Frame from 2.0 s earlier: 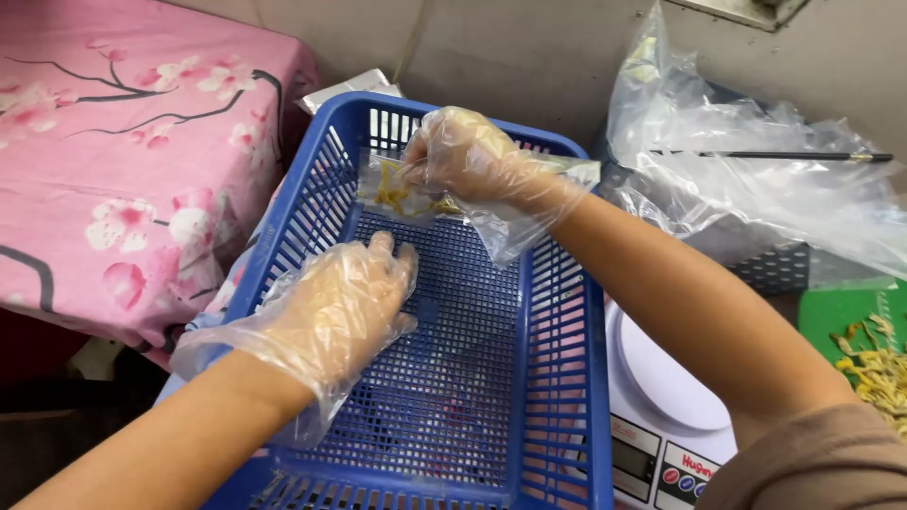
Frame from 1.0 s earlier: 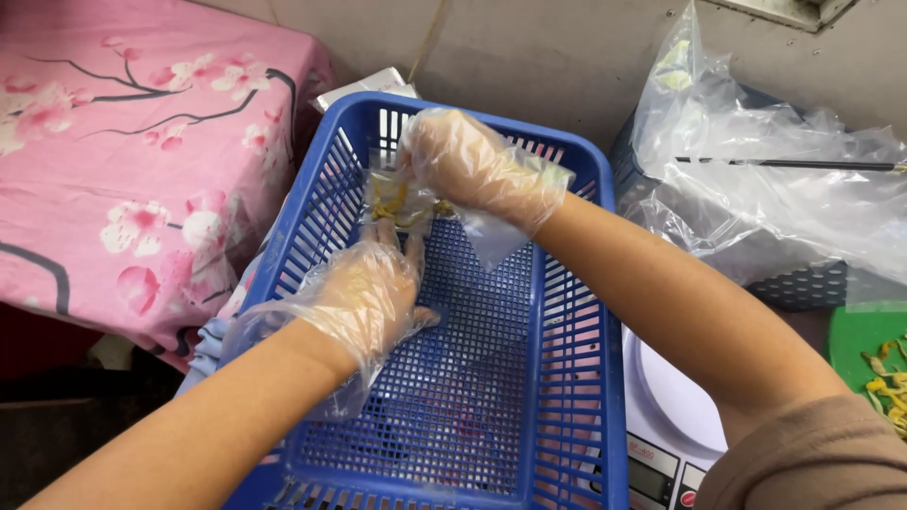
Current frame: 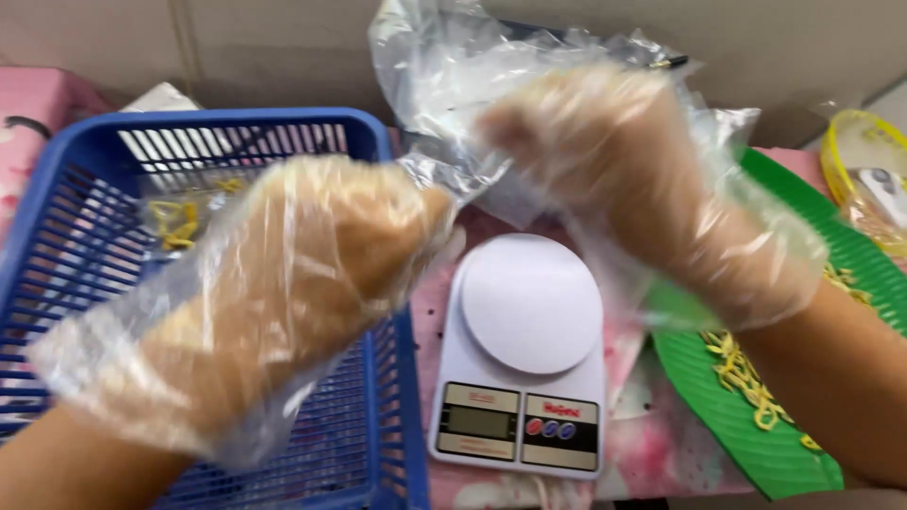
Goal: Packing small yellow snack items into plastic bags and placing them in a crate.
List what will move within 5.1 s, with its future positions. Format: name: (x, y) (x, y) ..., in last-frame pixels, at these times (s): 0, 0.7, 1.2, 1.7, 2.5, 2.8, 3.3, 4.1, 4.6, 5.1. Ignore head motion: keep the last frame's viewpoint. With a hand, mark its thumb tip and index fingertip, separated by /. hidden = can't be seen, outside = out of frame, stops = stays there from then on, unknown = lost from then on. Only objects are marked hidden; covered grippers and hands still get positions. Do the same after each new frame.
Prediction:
long clear plastic bag: hidden (677, 136) (694, 131) (737, 146) (732, 140) (726, 135) (846, 132) (840, 240) outside (875, 365)
left hand: (440, 215)/(390, 217) (650, 164)/(655, 104) (589, 139)/(588, 152) (694, 156)/(691, 139) (683, 152)/(675, 143) (631, 132)/(606, 148) (570, 140)/(558, 158) (660, 199)/(653, 110) outside (858, 332)/(841, 333)
right hand: (492, 117)/(506, 132) (701, 127)/(711, 132) (819, 146)/(845, 153) (763, 147)/(778, 141) (783, 134)/(777, 142) (819, 135)/(825, 136) outside outside outside outside

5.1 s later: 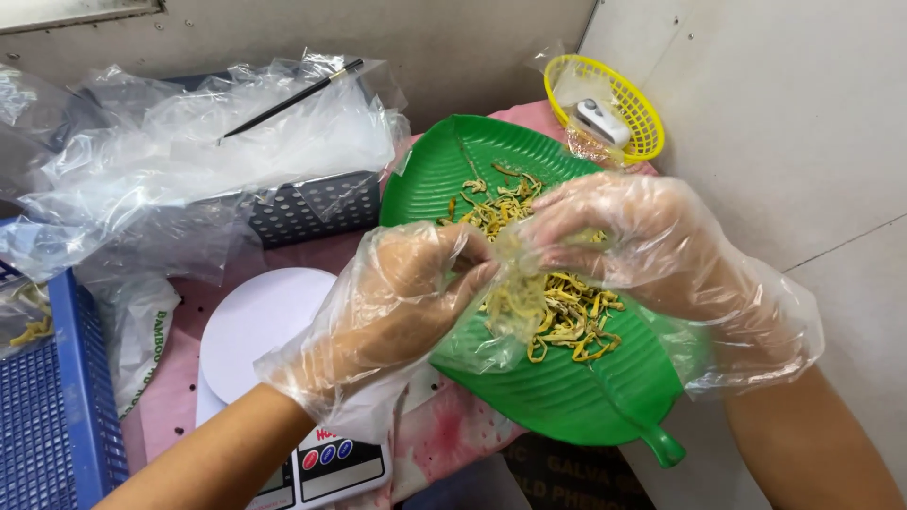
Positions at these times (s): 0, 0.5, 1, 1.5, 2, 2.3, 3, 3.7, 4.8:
long clear plastic bag: (510, 290) (475, 298) (472, 308) (471, 316) (468, 318) (456, 301) (467, 255) (473, 259) (457, 257)
left hand: (490, 267)/(483, 272) (448, 263)/(442, 267) (447, 280)/(440, 280) (449, 274)/(440, 274) (464, 300)/(452, 276) (442, 274)/(435, 258) (484, 290)/(464, 231) (482, 299)/(473, 240) (487, 313)/(472, 245)
right hand: (542, 269)/(536, 245) (522, 279)/(526, 271) (505, 281)/(494, 262) (492, 295)/(475, 257) (488, 276)/(488, 270) (511, 257)/(496, 264) (519, 267)/(493, 276) (507, 303)/(518, 298) (482, 313)/(477, 302)

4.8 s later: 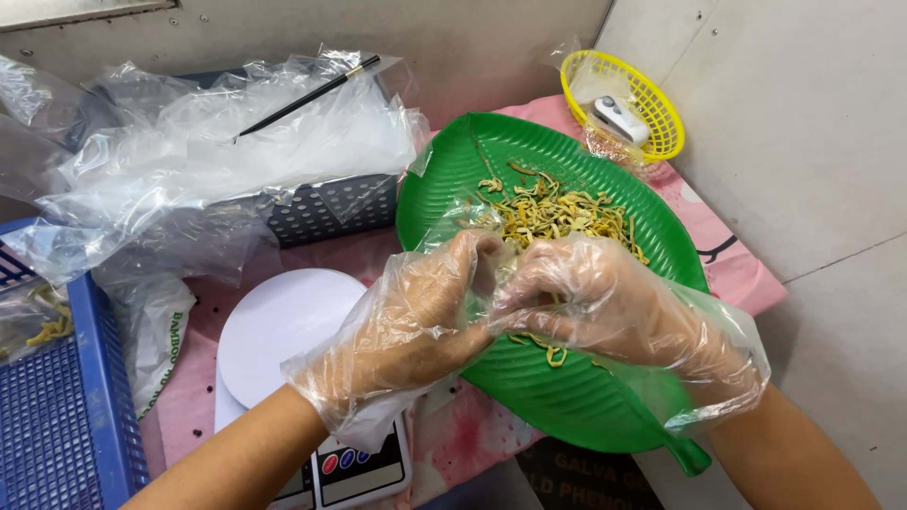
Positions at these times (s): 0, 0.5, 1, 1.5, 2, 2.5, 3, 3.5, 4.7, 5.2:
long clear plastic bag: (482, 262) (494, 261) (483, 262) (495, 265) (491, 264) (492, 261) (494, 263) (493, 260) (497, 266) (500, 267)
yellow snack strip: hidden hidden hidden hidden hidden hidden hidden hidden (596, 247) (525, 258)
left hand: (512, 319)/(496, 250) (464, 311)/(482, 271) (523, 315)/(522, 276) (494, 324)/(498, 250) (494, 327)/(494, 238) (489, 325)/(491, 233) (487, 326)/(491, 235) (486, 327)/(490, 233) (487, 326)/(495, 239) (496, 323)/(505, 256)
right hand: (509, 321)/(503, 309) (543, 306)/(561, 277) (513, 336)/(516, 295) (542, 315)/(533, 259) (578, 256)/(569, 270) (597, 239)/(593, 229) (585, 255)/(575, 234) (569, 267)/(553, 244) (604, 257)/(597, 242) (550, 268)/(537, 254)

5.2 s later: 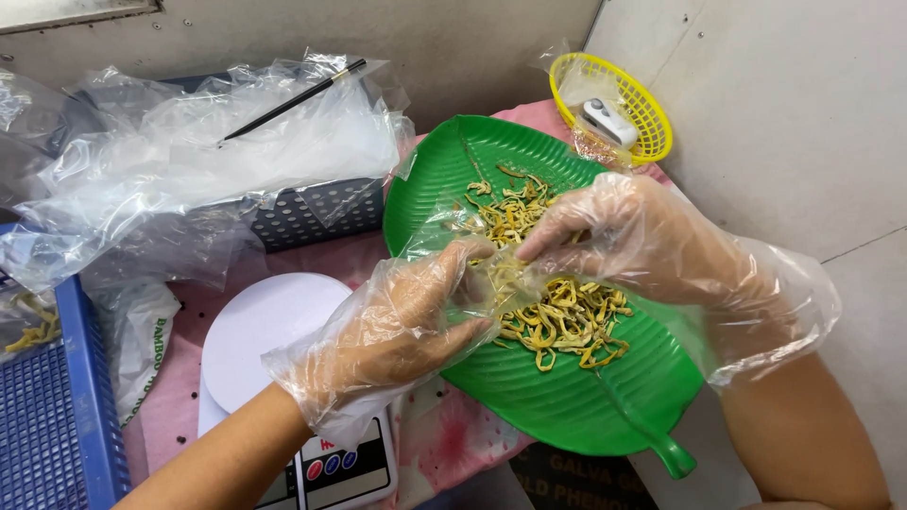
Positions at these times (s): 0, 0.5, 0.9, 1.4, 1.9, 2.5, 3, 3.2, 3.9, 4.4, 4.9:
long clear plastic bag: (486, 269) (479, 269) (472, 272) (471, 263) (471, 261) (475, 269) (481, 273) (478, 273) (479, 272) (475, 278) (469, 284)
yellow snack strip: (510, 261) (483, 256) (474, 270) hidden hidden hidden hidden hidden hidden hidden hidden
yellow snack strip: hidden hidden hidden hidden hidden (550, 235) (521, 232) (513, 228) (488, 246) (488, 254) hidden
left hand: (482, 326)/(491, 259) (484, 311)/(491, 273) (486, 310)/(499, 242) (472, 305)/(476, 253) (474, 304)/(477, 253) (479, 321)/(483, 259) (482, 324)/(493, 260) (482, 323)/(494, 255) (490, 313)/(484, 278) (487, 312)/(486, 275) (487, 309)/(487, 285)
right hand: (535, 270)/(522, 257) (512, 243)/(494, 238) (495, 250)/(488, 248) (530, 261)/(530, 256) (547, 253)/(536, 234) (555, 237)/(556, 238) (531, 238)/(523, 230) (534, 232)/(523, 220) (511, 254)/(503, 243) (513, 252)/(512, 253) (495, 256)/(485, 256)

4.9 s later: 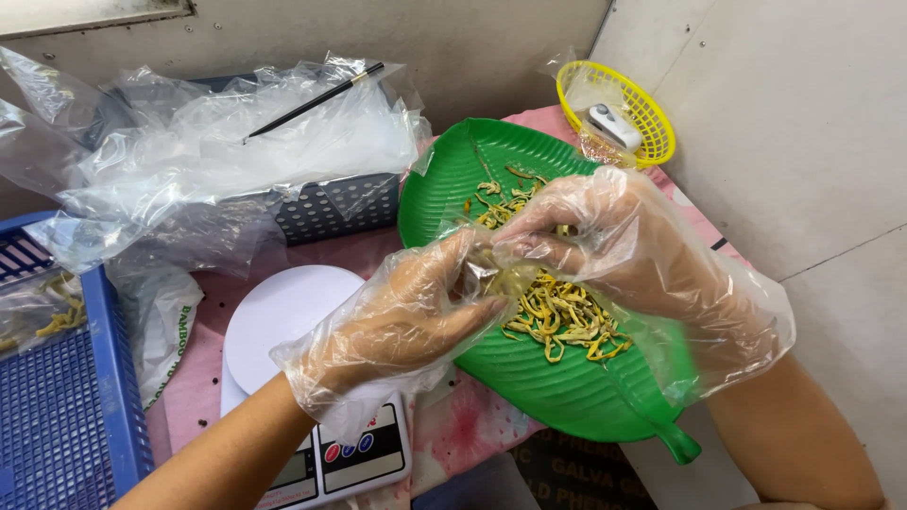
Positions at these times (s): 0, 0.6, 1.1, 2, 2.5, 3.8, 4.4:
long clear plastic bag: (488, 269) (502, 279) (506, 269) (462, 265) (500, 294) (489, 284) (467, 263)
left hand: (505, 293)/(503, 272) (499, 291)/(536, 250) (497, 270)/(510, 252) (454, 201)/(443, 209) (495, 221)/(488, 236) (489, 277)/(493, 272) (453, 204)/(460, 206)
right hand: (514, 242)/(503, 243) (538, 218)/(547, 222) (541, 203)/(557, 197) (520, 412)/(492, 388) (514, 294)/(498, 263) (535, 138)/(526, 156) (485, 256)/(480, 264)

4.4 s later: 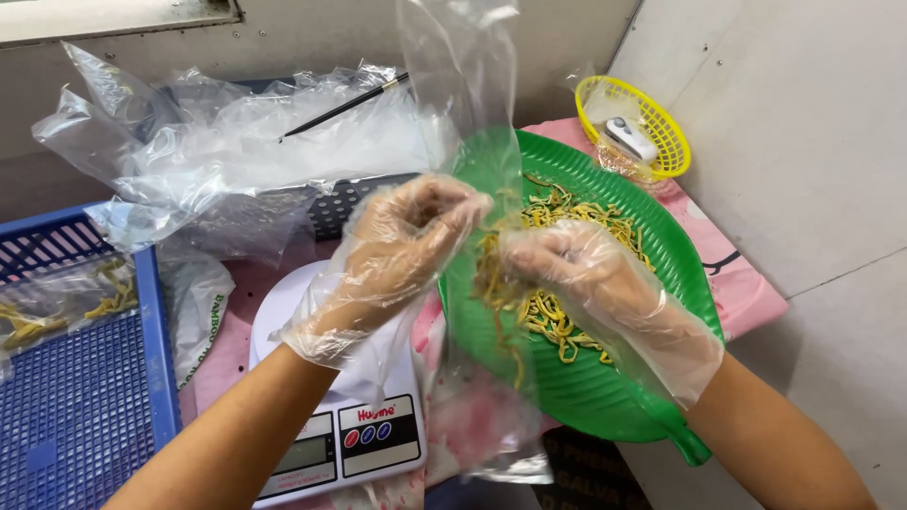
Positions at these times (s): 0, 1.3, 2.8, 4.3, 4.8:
long clear plastic bag: (489, 262) (516, 303) (525, 354) (606, 282) (570, 280)
left hand: (480, 205)/(485, 208) (542, 180)/(535, 205) (558, 296)/(583, 256) (489, 314)/(487, 238) (561, 311)/(572, 280)
right hand: (505, 256)/(500, 265) (516, 330)/(489, 354) (561, 386)/(485, 338) (667, 237)/(613, 195) (732, 229)/(561, 191)

